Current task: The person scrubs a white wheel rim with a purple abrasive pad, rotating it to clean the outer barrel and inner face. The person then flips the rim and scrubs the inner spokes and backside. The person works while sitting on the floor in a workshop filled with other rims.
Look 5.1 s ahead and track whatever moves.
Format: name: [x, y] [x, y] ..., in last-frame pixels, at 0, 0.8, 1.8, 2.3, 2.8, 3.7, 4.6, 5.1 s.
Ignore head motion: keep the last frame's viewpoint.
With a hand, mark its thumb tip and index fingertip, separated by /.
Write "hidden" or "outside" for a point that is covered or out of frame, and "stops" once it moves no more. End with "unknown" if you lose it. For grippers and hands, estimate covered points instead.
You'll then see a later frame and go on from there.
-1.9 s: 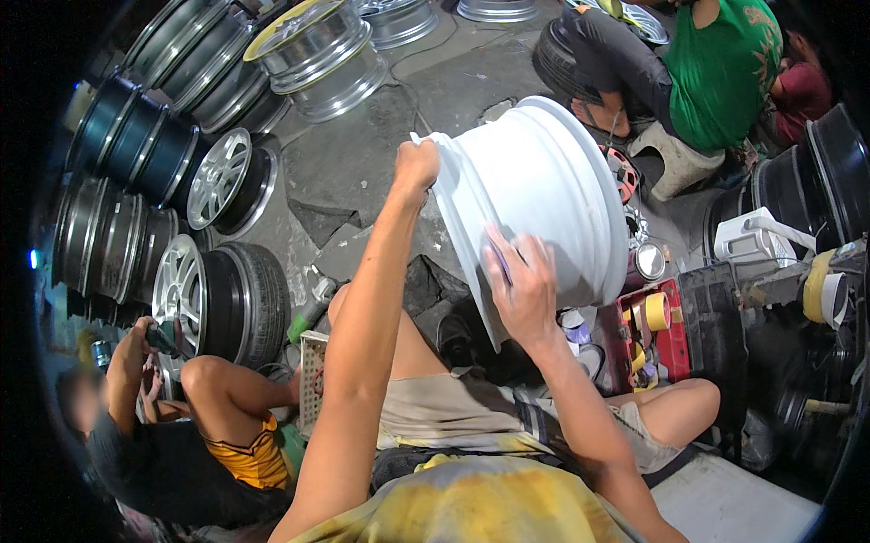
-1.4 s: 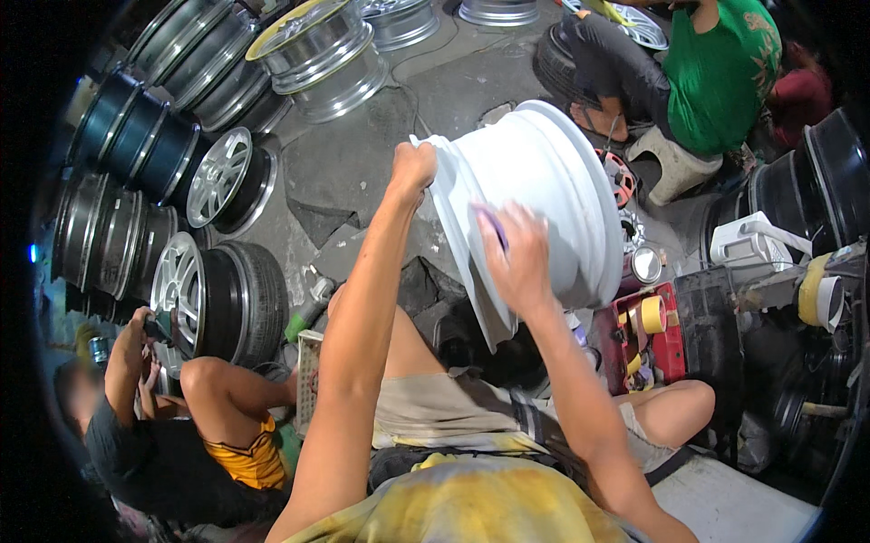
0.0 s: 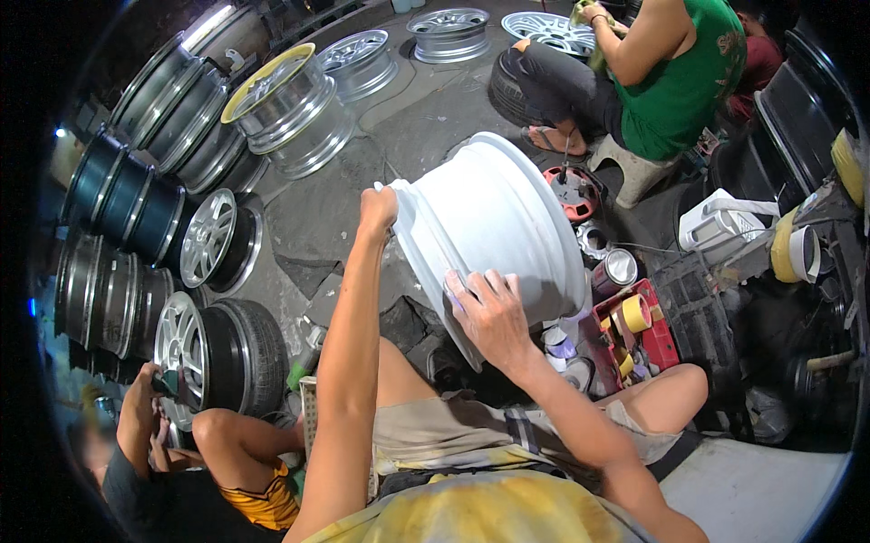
white wheel rim: [489, 242] [497, 238] [496, 241] [492, 239] [491, 242] [484, 242] [474, 225] [479, 223]
purple abrasive pad: [459, 293] [456, 266] [441, 267] [462, 295] [445, 242] [559, 345] hidden hidden
whitish sandpaper piece: hidden hidden hidden hidden hidden hidden [571, 315] [508, 276]
left hand: [388, 191]/[391, 198] [396, 192]/[399, 200] [393, 188]/[401, 200] [388, 192]/[393, 199] [395, 185]/[399, 194] [454, 256]/[425, 245] [453, 309]/[461, 298] [373, 158]/[383, 175]
right hand: [455, 296]/[447, 267] [455, 285]/[449, 256] [448, 282]/[443, 254] [456, 293]/[451, 270] [442, 247]/[443, 235] [570, 354]/[576, 350] [564, 322]/[576, 324] [503, 285]/[506, 281]

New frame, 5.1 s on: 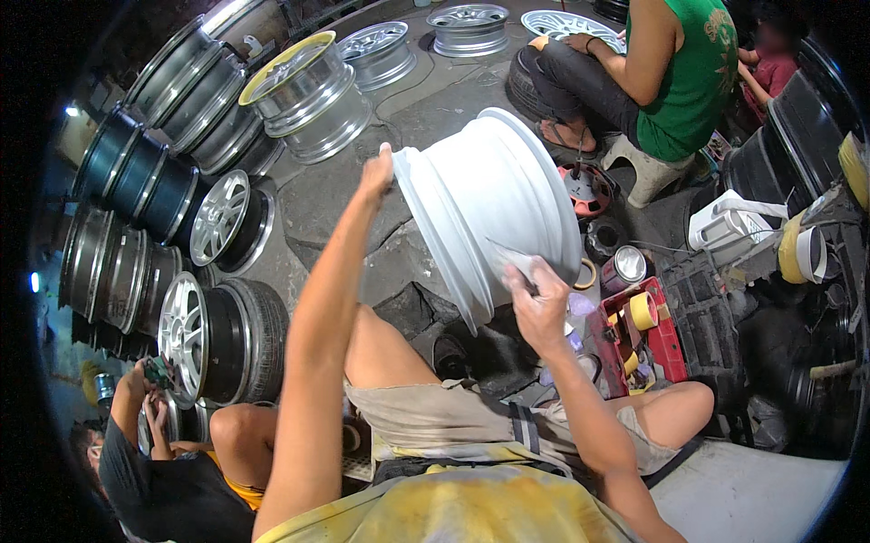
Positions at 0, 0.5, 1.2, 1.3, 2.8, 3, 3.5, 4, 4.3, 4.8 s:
white wheel rim: [489, 214] [493, 239] [495, 227] [497, 228] [493, 228] [492, 230] [495, 223] [499, 231] [493, 220] [493, 219]
whitish sandpaper piece: [517, 263] [405, 167] [493, 281] [489, 250] [419, 185] [454, 250] [444, 249] [398, 165] [452, 286] [481, 267]
left hand: [387, 145]/[397, 163] [418, 222]/[435, 219] [428, 208]/[440, 211] [432, 212]/[445, 214] [431, 210]/[442, 210] [431, 215]/[445, 215] [441, 209]/[445, 206] [430, 220]/[447, 219] [426, 196]/[439, 197] [422, 197]/[437, 199]
right hand: [512, 272]/[515, 268] [410, 175]/[418, 172] [489, 291]/[485, 268] [488, 274]/[486, 257] [424, 197]/[424, 188] [453, 259]/[443, 239] [441, 264]/[433, 246] [389, 181]/[401, 184] [456, 295]/[443, 278] [478, 275]/[466, 255]

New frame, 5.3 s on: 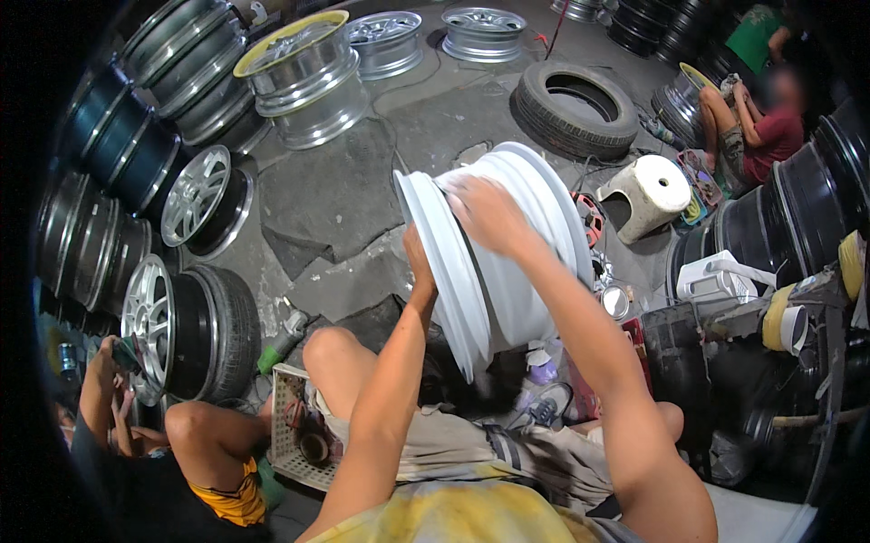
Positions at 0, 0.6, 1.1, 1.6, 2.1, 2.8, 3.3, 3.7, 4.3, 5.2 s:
white wheel rim: [492, 255] [499, 250] [502, 251] [508, 271] [500, 237] [491, 241] [498, 240] [514, 255] [513, 253] [495, 237]
whitish sandpaper piece: [455, 187] [488, 232] [544, 165] [536, 161] [577, 293] [573, 308] [527, 283] [471, 166] [479, 165] [542, 275]
left hand: [428, 226]/[444, 228] [426, 219]/[445, 228] [431, 212]/[449, 219] [440, 246]/[457, 251] [426, 187]/[438, 195] [443, 301]/[443, 327] [426, 179]/[415, 190] [447, 222]/[440, 230] [448, 197]/[440, 211] [431, 179]/[423, 192]
right hand: [461, 206]/[459, 194] [490, 260]/[483, 239] [539, 191]/[536, 174] [536, 176]/[541, 167] [579, 310]/[580, 286] [581, 303]/[570, 301] [524, 304]/[521, 281] [464, 167]/[475, 174] [477, 171]/[484, 177] [546, 287]/[542, 261]

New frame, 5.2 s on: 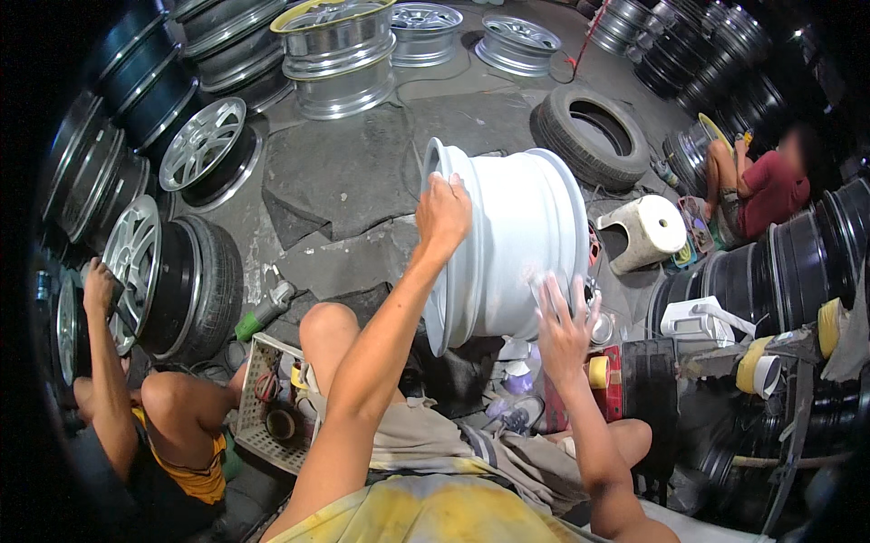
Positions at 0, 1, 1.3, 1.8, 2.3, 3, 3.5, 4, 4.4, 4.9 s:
white wheel rim: [506, 244] [523, 286] [504, 265] [508, 269] [524, 279] [501, 234] [492, 226] [497, 232] [518, 254] [505, 246]
whitish sandpaper piece: [542, 288] [551, 187] [526, 288] [467, 225] [468, 176] [519, 302] [487, 226] [540, 209] [561, 165] [564, 226]
left hand: [456, 177]/[444, 188] [478, 284]/[469, 293] [465, 253]/[458, 265] [452, 253]/[458, 266] [457, 278]/[464, 276] [439, 143]/[449, 162] [439, 139]/[435, 156] [444, 142]/[439, 157] [461, 171]/[455, 184] [447, 173]/[442, 190]
right hand: [545, 300]/[546, 275] [530, 192]/[540, 200] [526, 292]/[524, 270] [472, 241]/[473, 226] [465, 166]/[472, 176] [507, 328]/[513, 305] [481, 246]/[479, 225] [533, 223]/[534, 204] [543, 178]/[549, 175] [552, 236]/[553, 219]

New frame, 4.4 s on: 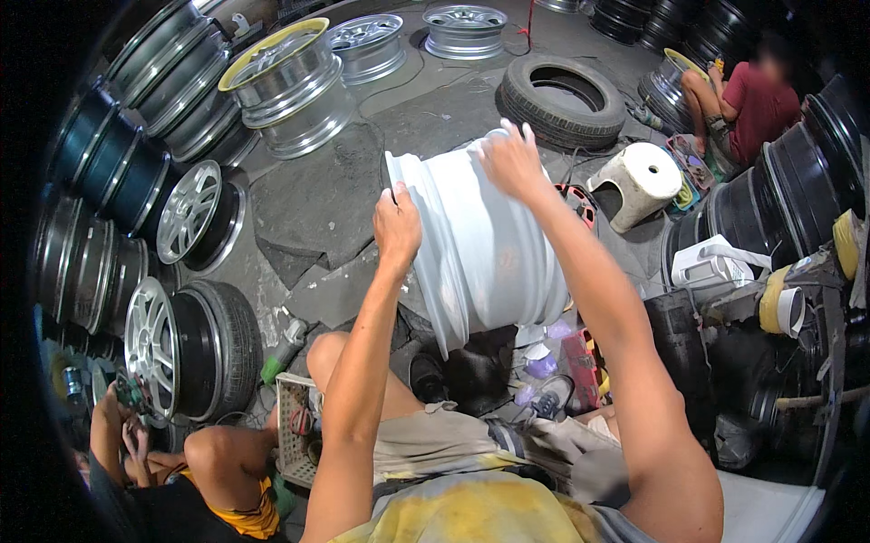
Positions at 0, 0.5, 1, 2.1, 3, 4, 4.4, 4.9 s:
white wheel rim: [478, 242] [462, 238] [464, 234] [451, 208] [455, 217] [458, 234] [472, 235] [461, 232]
whitish sandpaper piece: [495, 138] [514, 200] [531, 260] [519, 259] [410, 218] [416, 228] [420, 153] [428, 197]
left hand: [394, 181]/[397, 194] [380, 189]/[385, 205] [378, 181]/[385, 196] [393, 225]/[401, 244] [400, 276]/[424, 288] [391, 275]/[403, 287] [401, 219]/[410, 228] [387, 222]/[397, 232]
right hand: [480, 158]/[488, 153] [504, 215]/[500, 196] [535, 267]/[532, 242] [523, 286]/[520, 262] [408, 230]/[402, 211] [413, 244]/[407, 225] [417, 155]/[425, 169] [423, 207]/[423, 192]

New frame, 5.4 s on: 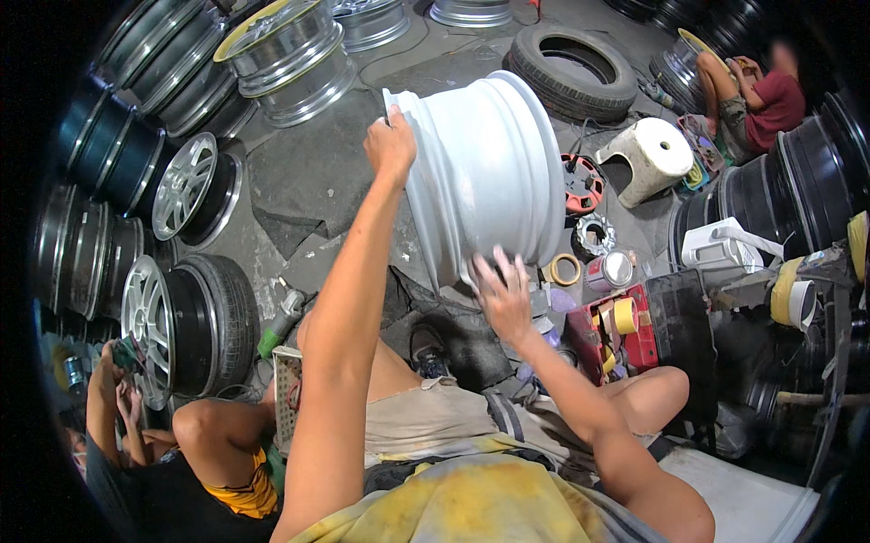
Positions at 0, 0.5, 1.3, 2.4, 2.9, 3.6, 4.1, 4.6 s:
white wheel rim: [478, 179] [480, 172] [471, 161] [476, 174] [480, 194] [488, 205] [481, 193] [481, 193]
whitish sandpaper piece: [480, 273] [478, 96] [489, 236] [531, 222] [560, 305] [561, 307] [558, 314] [539, 305]
left hand: [400, 105]/[400, 126] [432, 108]/[401, 124] [417, 90]/[390, 107] [424, 120]/[401, 137] [404, 149]/[388, 133] [526, 203]/[515, 142] [531, 335]/[539, 318] [521, 315]/[517, 322]
right hand: [485, 287]/[483, 264] [472, 124]/[469, 102] [494, 243]/[480, 223] [528, 224]/[521, 202] [570, 300]/[562, 306] [562, 312]/[572, 304] [562, 315]/[564, 296] [550, 313]/[547, 314]

